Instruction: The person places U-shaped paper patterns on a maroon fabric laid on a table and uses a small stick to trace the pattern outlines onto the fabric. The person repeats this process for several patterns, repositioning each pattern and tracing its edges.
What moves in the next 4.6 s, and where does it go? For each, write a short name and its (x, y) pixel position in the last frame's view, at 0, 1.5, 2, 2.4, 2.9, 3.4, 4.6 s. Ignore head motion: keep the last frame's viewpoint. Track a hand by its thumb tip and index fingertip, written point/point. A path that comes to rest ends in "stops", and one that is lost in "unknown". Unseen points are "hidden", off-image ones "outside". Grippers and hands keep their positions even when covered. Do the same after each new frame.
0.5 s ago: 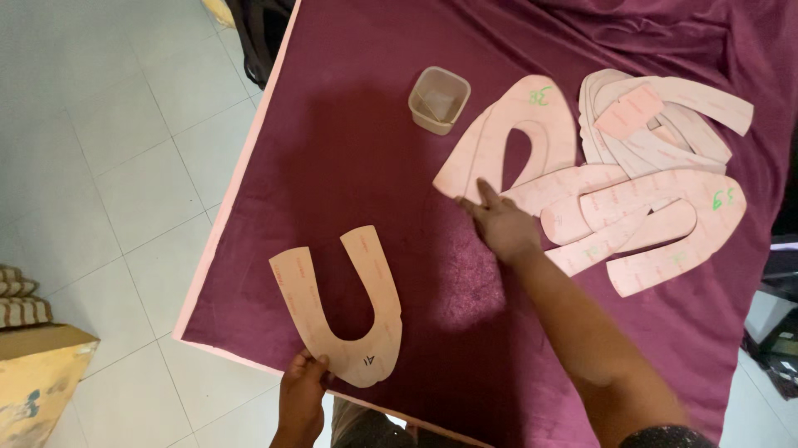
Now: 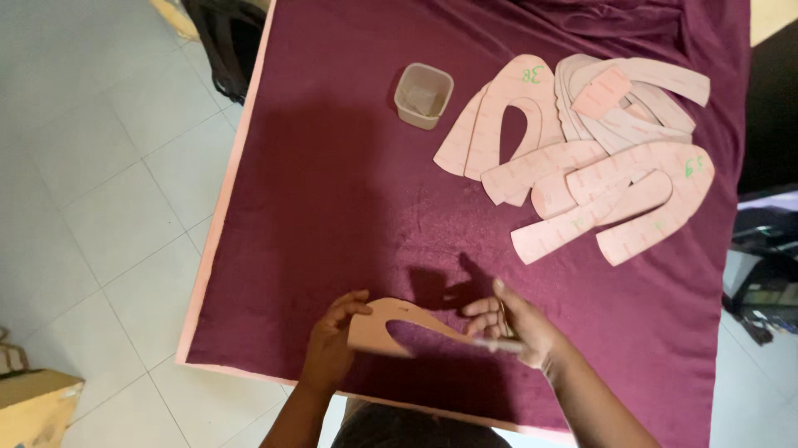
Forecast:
U-shaped paper pattern marked 41: (394, 312) (460, 235) stops
left hand: (363, 319)/(371, 310) (392, 318)/(401, 275) stops
right hand: (498, 282)/(470, 309) (488, 306)/(504, 299) stops

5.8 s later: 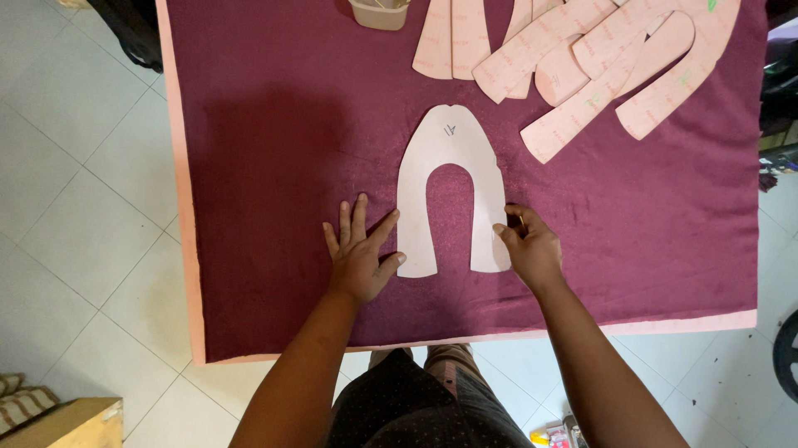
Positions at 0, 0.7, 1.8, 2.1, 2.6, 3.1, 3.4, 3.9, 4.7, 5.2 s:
U-shaped paper pattern marked 41: (450, 154) (448, 154) (443, 150) (444, 152) (439, 148) (437, 143) (436, 142) (430, 147) (440, 149) (438, 145)
small thin tracing stick: (521, 220) (491, 208) (442, 184) (406, 197) (407, 167) (415, 152) (417, 143) (429, 122) (449, 109) (454, 111)
left hand: (404, 257)/(396, 215) (396, 256)/(414, 218) (468, 258)/(451, 195) (473, 260)/(455, 204) (468, 255)/(454, 198) (459, 246)/(445, 186) (463, 245)/(442, 182) (453, 243)/(446, 162) (436, 238)/(448, 159) (482, 210)/(447, 134)
right hand: (496, 227)/(510, 212) (496, 227)/(489, 184) (445, 169)/(446, 175) (413, 190)/(408, 188) (412, 176)/(403, 172) (417, 152)/(410, 151) (420, 141)/(415, 137) (432, 117)/(430, 115) (451, 107)/(451, 104) (460, 108)/(459, 107)

